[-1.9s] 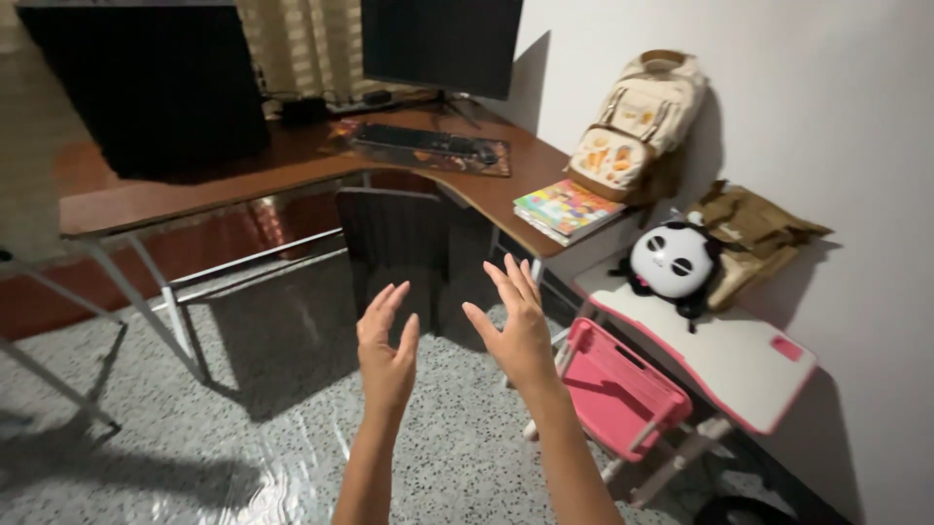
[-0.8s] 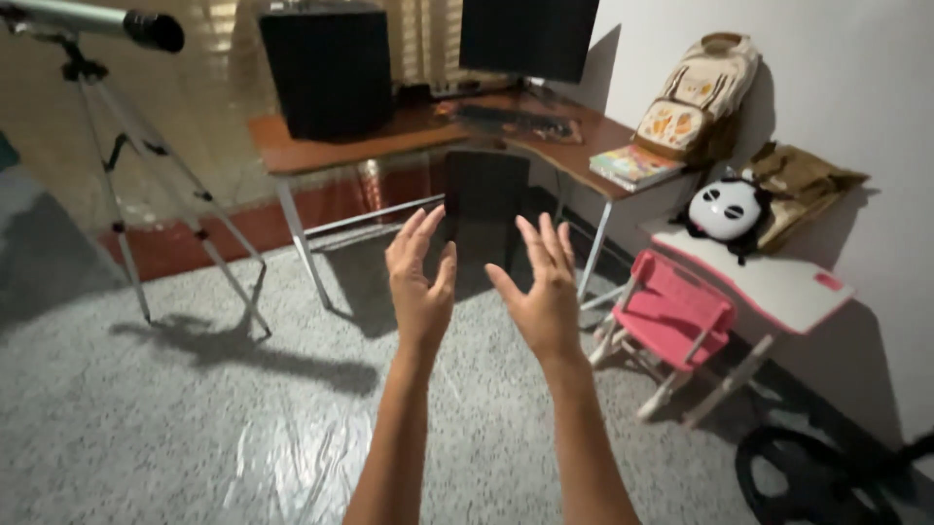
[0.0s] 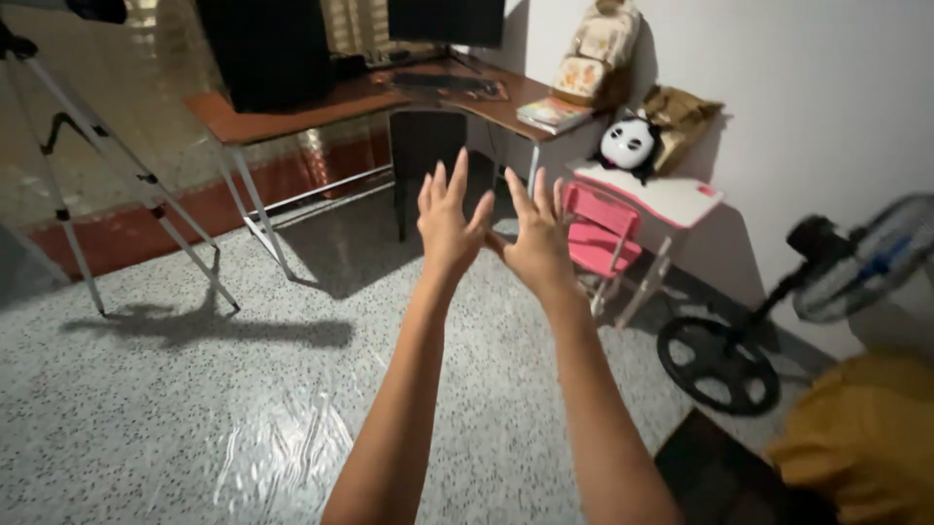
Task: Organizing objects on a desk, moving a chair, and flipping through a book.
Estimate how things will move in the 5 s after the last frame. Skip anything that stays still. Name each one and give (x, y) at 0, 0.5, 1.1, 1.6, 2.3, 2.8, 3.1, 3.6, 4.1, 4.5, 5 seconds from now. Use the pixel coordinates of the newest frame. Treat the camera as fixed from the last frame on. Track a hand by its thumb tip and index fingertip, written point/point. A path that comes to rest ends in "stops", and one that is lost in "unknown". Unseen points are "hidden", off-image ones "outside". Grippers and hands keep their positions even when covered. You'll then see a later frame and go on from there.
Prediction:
left hand: (490, 199)/(462, 154) (466, 177)/(439, 129) (204, 265)/(174, 224) (189, 314)/(168, 274) (353, 325)/(341, 284) (318, 335)/(302, 296) (291, 335)/(274, 295) (241, 316)/(215, 263) (204, 307)/(175, 247) (181, 311)/(164, 343) (110, 356)/(88, 392)
right hand: (478, 232)/(510, 170) (469, 230)/(521, 164) (266, 307)/(307, 240) (247, 350)/(296, 286) (397, 351)/(446, 295) (353, 363)/(398, 304) (321, 366)/(369, 301) (282, 348)/(344, 270) (245, 343)/(313, 255) (298, 332)/(322, 319) (302, 383)/(278, 426)

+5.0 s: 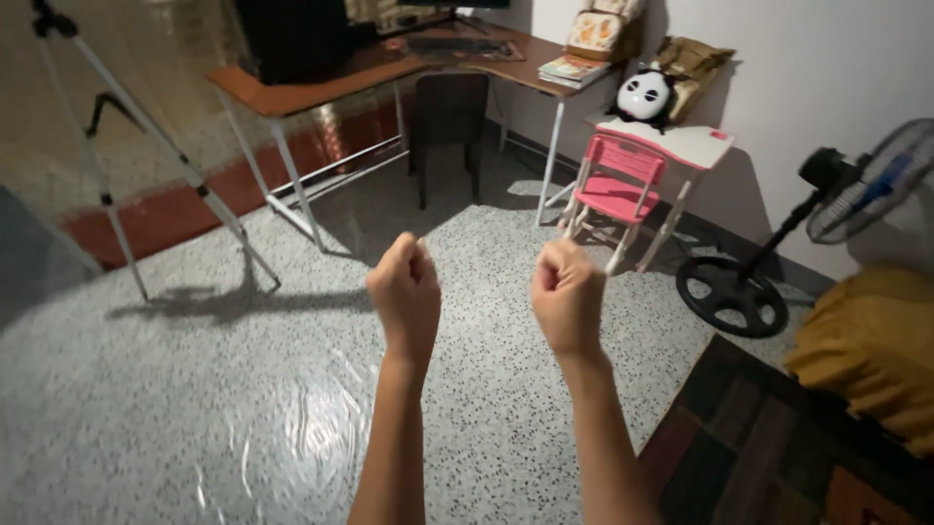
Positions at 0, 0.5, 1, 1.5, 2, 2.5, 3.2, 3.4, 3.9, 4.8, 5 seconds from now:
left hand: (420, 242)/(413, 268) (452, 238)/(438, 265) (548, 158)/(535, 168) (583, 120)/(582, 101) (547, 57)/(549, 39) (543, 45)/(545, 35) (565, 31)/(568, 25) (577, 40)/(579, 34) (589, 76)/(585, 65) (575, 44)/(574, 45) (566, 31)/(566, 33)
right hand: (551, 260)/(552, 287) (539, 254)/(543, 263) (572, 167)/(590, 125) (601, 133)/(620, 99) (558, 72)/(569, 47) (558, 60)/(567, 42) (573, 43)/(582, 34) (580, 43)/(587, 34) (589, 67)/(594, 62) (595, 71)/(594, 76) (594, 72)/(594, 79)

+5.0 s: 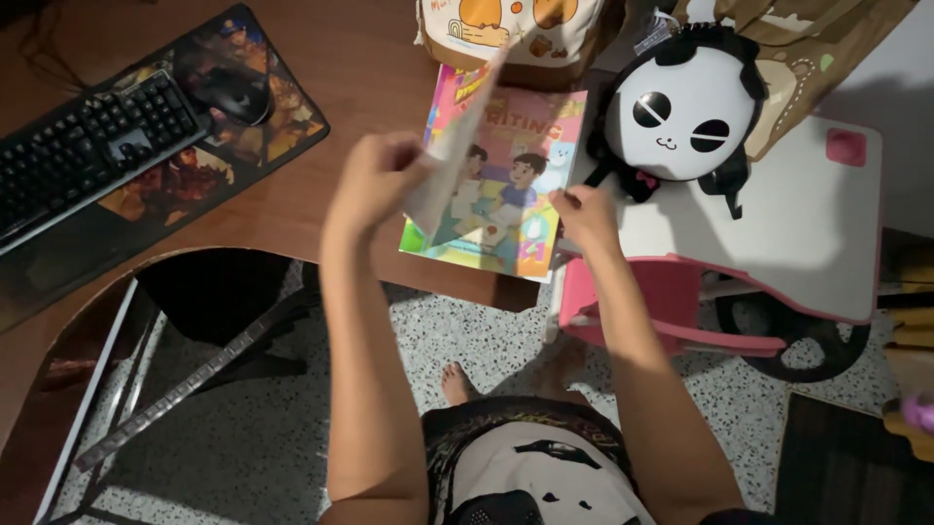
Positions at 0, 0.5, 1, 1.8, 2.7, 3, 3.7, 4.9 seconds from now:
left hand: (432, 168)/(434, 167) (318, 169)/(313, 159) (339, 220)/(326, 212) (395, 202)/(386, 160) (438, 273)/(429, 208) (440, 274)/(428, 210) (421, 245)/(416, 234) (384, 238)/(372, 227)
right hand: (553, 190)/(555, 202) (549, 199)/(573, 188) (541, 196)/(562, 184) (542, 194)/(565, 174) (549, 190)/(573, 170) (551, 191)/(575, 173) (587, 165)/(579, 166) (544, 191)/(565, 172)

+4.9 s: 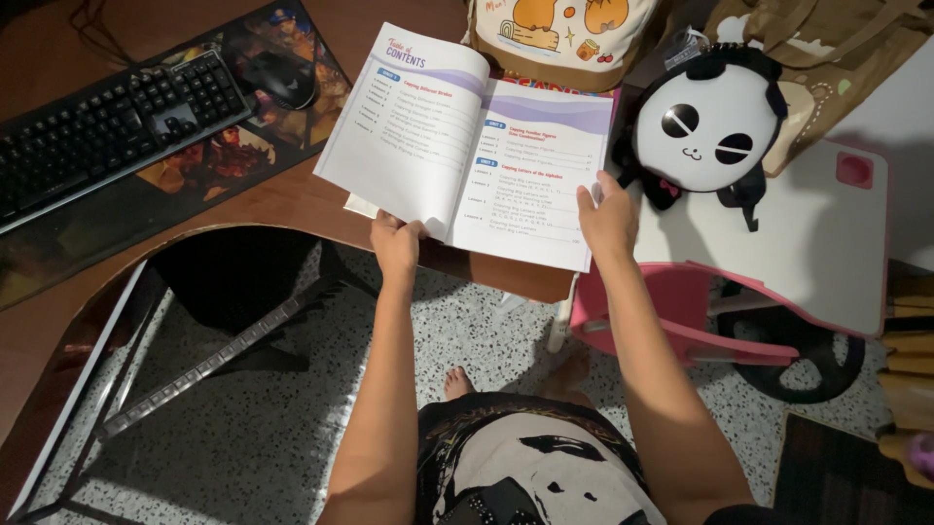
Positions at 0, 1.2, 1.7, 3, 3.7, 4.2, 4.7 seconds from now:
left hand: (421, 227)/(409, 216) (483, 254)/(468, 208) (484, 244)/(480, 218) (504, 230)/(508, 218) (490, 209)/(487, 217) (468, 193)/(473, 198) (469, 200)/(475, 207)
right hand: (581, 189)/(600, 173) (586, 190)/(600, 178) (585, 190)/(598, 175) (609, 182)/(613, 175) (609, 178)/(600, 178) (606, 185)/(596, 187) (600, 189)/(597, 187)

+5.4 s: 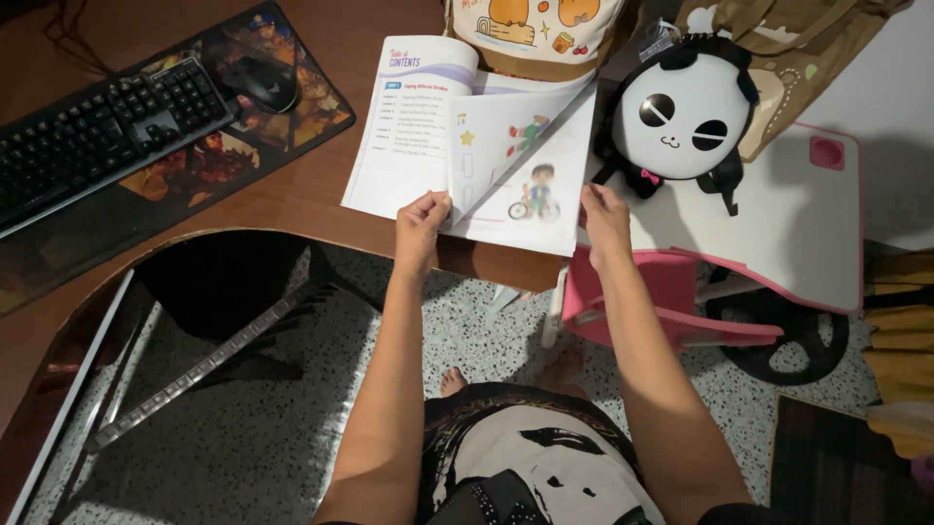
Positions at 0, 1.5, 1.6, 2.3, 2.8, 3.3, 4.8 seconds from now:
colorful Dynamic Writing for Kids book: (514, 160) (522, 146) (523, 155) (517, 157) (514, 155) (510, 181) (519, 161)
left hand: (449, 198)/(457, 202) (493, 236)/(492, 195) (508, 249)/(508, 220) (456, 216)/(431, 187) (456, 190)/(437, 180) (441, 209)/(430, 211) (498, 228)/(461, 178)
right hand: (584, 186)/(579, 185) (578, 176)/(581, 173) (588, 176)/(581, 177) (566, 206)/(571, 195) (556, 204)/(561, 205) (537, 243)/(562, 221) (508, 257)/(553, 185)

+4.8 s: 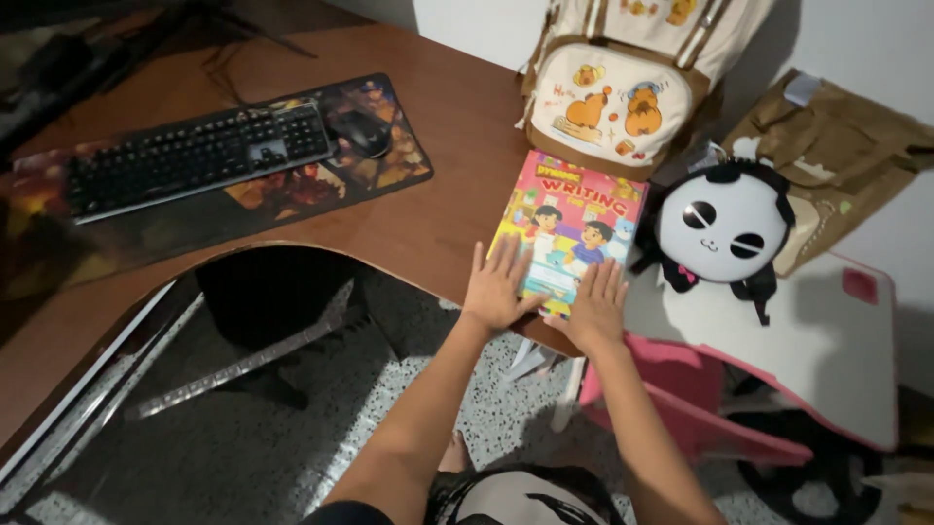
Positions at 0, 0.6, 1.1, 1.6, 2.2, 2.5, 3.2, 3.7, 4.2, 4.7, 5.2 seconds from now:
black computer mouse: (360, 131) (360, 131) (360, 131) (360, 131) (360, 131) (360, 131) (351, 125) (341, 120) stops
left hand: (544, 289)/(519, 240) (537, 314)/(538, 253) (542, 318)/(534, 267) (465, 281)/(457, 242) (308, 239)/(286, 207) (278, 228)/(252, 202) (249, 208)/(236, 190) (226, 198)/(216, 190) stops
right hand: (545, 319)/(597, 263) (539, 311)/(582, 256) (549, 315)/(582, 256) (502, 302)/(545, 240) (357, 244)/(375, 201) (344, 198)/(355, 163) (344, 146)/(367, 123) (267, 172)/(257, 144) (251, 181)/(246, 151) (245, 170)/(243, 143) (224, 160)/(228, 117)

